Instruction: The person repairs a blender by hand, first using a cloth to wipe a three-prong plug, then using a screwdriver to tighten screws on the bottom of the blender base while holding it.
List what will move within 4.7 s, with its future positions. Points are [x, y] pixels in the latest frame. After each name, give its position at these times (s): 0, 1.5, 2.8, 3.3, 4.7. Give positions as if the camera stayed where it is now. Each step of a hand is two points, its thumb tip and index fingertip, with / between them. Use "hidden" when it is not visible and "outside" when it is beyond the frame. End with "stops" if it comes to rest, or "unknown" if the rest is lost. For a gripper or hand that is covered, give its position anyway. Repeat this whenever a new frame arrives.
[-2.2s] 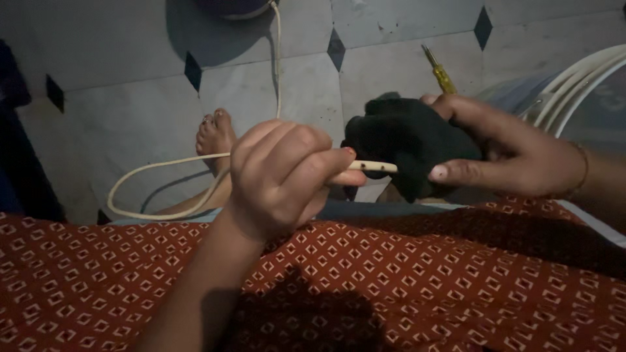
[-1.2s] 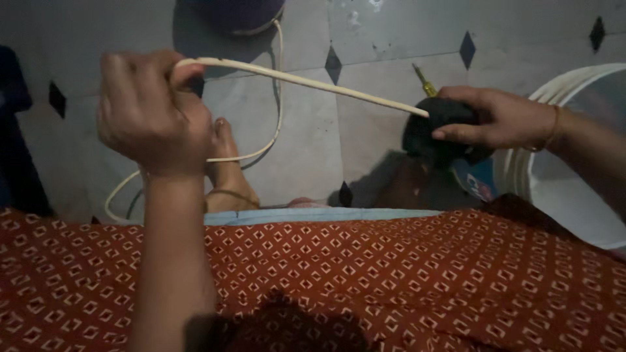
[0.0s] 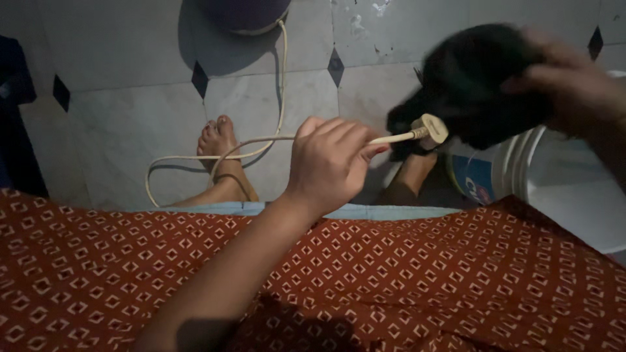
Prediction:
cream three-prong plug with cord: [430, 131] hidden hidden [291, 108] [201, 138]
dark green cloth: [474, 86] [237, 122] [278, 83] [308, 59] [247, 196]
left hand: [380, 145]/[371, 145] [281, 153]/[261, 116] [251, 145]/[246, 98] [284, 143]/[253, 99] [159, 126]/[206, 132]
right hand: [508, 71]/[497, 40] [235, 94]/[231, 54] [257, 108]/[290, 64] [325, 16]/[325, 5] [206, 190]/[216, 170]

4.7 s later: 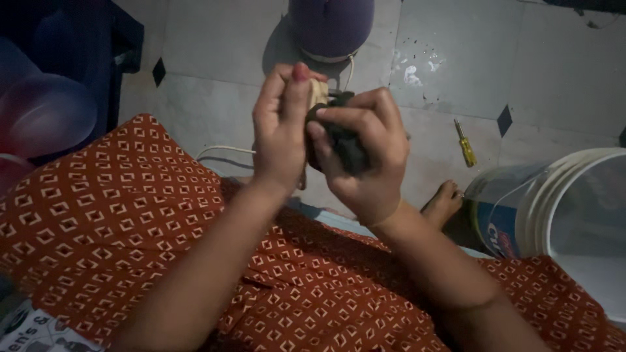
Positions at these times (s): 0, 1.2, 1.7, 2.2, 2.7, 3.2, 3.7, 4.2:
cream three-prong plug with cord: [317, 94] [316, 108] [304, 95] [315, 109] [297, 97] [297, 95] [309, 108] [308, 116]
dark green cloth: [342, 142] [352, 123] [332, 138] [348, 120] [328, 147] [335, 137] [395, 113] [377, 124]
left hand: [298, 72]/[317, 93] [301, 79]/[315, 93] [285, 76]/[299, 93] [299, 79]/[307, 102] [275, 68]/[291, 90] [271, 66]/[298, 83] [284, 66]/[317, 91] [286, 70]/[315, 95]
right hand: [314, 129]/[327, 114] [329, 97]/[333, 88] [308, 130]/[315, 112] [329, 92]/[335, 90] [305, 139]/[309, 121] [337, 104]/[342, 95] [398, 93]/[406, 77] [348, 112]/[362, 94]

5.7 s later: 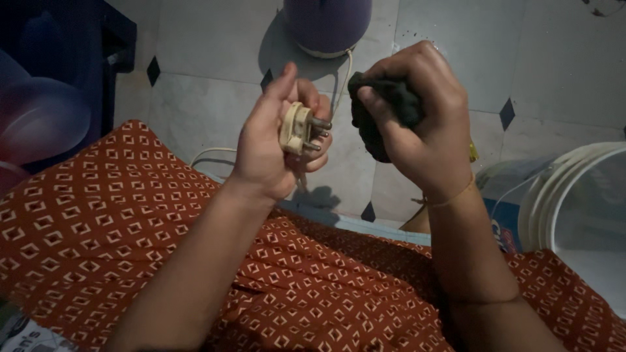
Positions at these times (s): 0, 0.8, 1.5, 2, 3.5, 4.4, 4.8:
cream three-prong plug with cord: [297, 129] [285, 126] [288, 138] [286, 113] [241, 112] [244, 117] [250, 120]
dark green cloth: [383, 112] [377, 115] [377, 121] [354, 131] [330, 111] stops
yellow screwdriver: [473, 151] [473, 151] [473, 151] [473, 151] [289, 121] [294, 127] [287, 124]
left hand: [281, 71]/[305, 106] [272, 78]/[295, 97] [262, 71]/[294, 108] [240, 69]/[277, 88] [221, 55]/[228, 90] [232, 56]/[230, 91] [238, 62]/[241, 96]
right hand: [366, 93]/[376, 87] [378, 95]/[384, 76] [359, 124]/[362, 97] [340, 127]/[343, 116] [319, 150]/[303, 116] [327, 147]/[303, 120] [314, 144]/[294, 120]

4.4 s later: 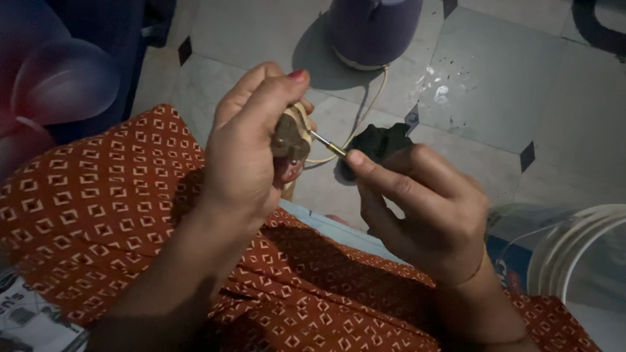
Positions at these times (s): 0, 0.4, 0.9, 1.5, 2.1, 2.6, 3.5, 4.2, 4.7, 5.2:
cream three-prong plug with cord: [291, 135] [295, 138] [298, 139] [299, 139] [299, 135] [296, 137] [328, 162] [306, 147] [305, 147] [322, 164]
yellow screwdriver: [341, 154] [336, 151] [330, 153] [354, 164] [333, 157] [330, 155] [365, 133] [349, 162] [339, 163] [333, 149]
left hand: [292, 73]/[283, 107] [295, 79]/[291, 113] [285, 80]/[290, 114] [286, 74]/[300, 108] [280, 81]/[291, 117] [270, 77]/[292, 114] [311, 115]/[328, 140] [298, 92]/[308, 126] [295, 91]/[299, 128] [315, 110]/[326, 134]
right hand: [365, 177]/[352, 150] [353, 172]/[343, 149] [341, 179]/[342, 151] [372, 192]/[366, 152] [350, 194]/[345, 156] [344, 189]/[338, 150] [378, 169]/[374, 137] [372, 198]/[363, 161] [353, 191]/[347, 166] [345, 181]/[345, 159]

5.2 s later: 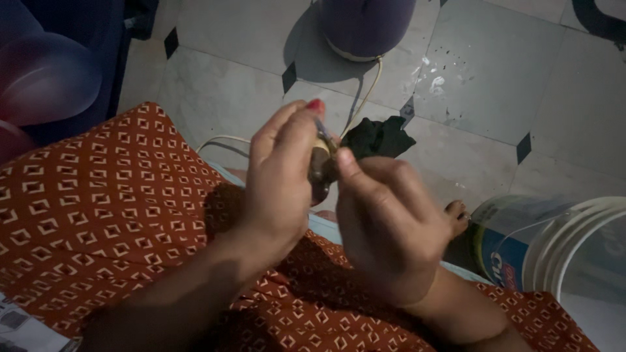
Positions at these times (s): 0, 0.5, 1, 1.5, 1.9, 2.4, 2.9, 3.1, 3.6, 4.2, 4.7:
cream three-prong plug with cord: [321, 161] [303, 151] [309, 154] [315, 156] [324, 174] [317, 173] [326, 194] [336, 199] [335, 210] [326, 204] [327, 200]
yellow screwdriver: [332, 146] [352, 170] [346, 173] [367, 184] [333, 209] [357, 189] [400, 221] [401, 225] [358, 228] [350, 220] [349, 217]
left hand: [313, 104]/[324, 130] [302, 95]/[308, 126] [314, 99]/[317, 135] [321, 103]/[317, 145] [338, 136]/[331, 164] [334, 123]/[330, 160] [343, 144]/[342, 179] [355, 151]/[349, 186] [360, 167]/[353, 195] [354, 154]/[335, 182] [349, 151]/[334, 176]
right hand: [345, 179]/[345, 157] [373, 196]/[364, 174] [372, 197]/[354, 172] [373, 203]/[357, 176] [364, 237]/[362, 220] [412, 217]/[370, 186] [417, 215]/[372, 197] [403, 228]/[375, 202] [409, 241]/[364, 216] [391, 220]/[356, 207] [383, 217]/[353, 202]

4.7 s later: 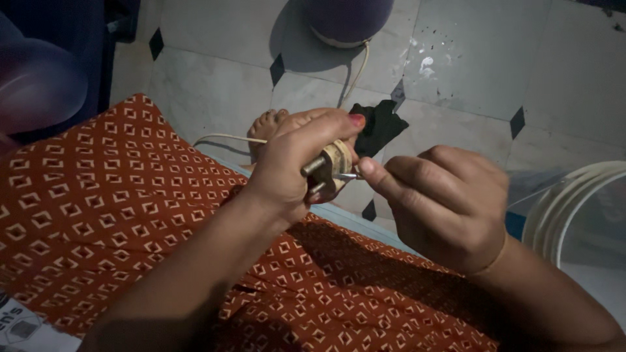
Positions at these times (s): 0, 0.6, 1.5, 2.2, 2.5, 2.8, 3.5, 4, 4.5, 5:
cream three-prong plug with cord: [331, 165] [303, 138] [312, 144] [309, 144] [325, 165] [308, 142] [311, 145] [312, 145] [325, 165] [314, 137]
yellow screwdriver: [355, 176] [338, 149] [329, 152] [322, 156] [331, 140] [327, 159] [323, 155] [324, 151] [345, 157] [356, 137]
left hand: [348, 114]/[336, 141] [306, 74]/[309, 115] [318, 89]/[322, 115] [317, 87]/[319, 117] [338, 104]/[338, 135] [315, 81]/[315, 114] [317, 91]/[319, 118] [313, 90]/[322, 115] [320, 91]/[329, 149] [288, 75]/[328, 134]
right hand: [388, 175]/[358, 158] [354, 193]/[337, 141] [353, 187]/[337, 148] [351, 198]/[333, 152] [360, 189]/[345, 139] [362, 205]/[339, 155] [353, 197]/[333, 153] [349, 193]/[333, 149] [363, 189]/[353, 150] [374, 177]/[367, 141]

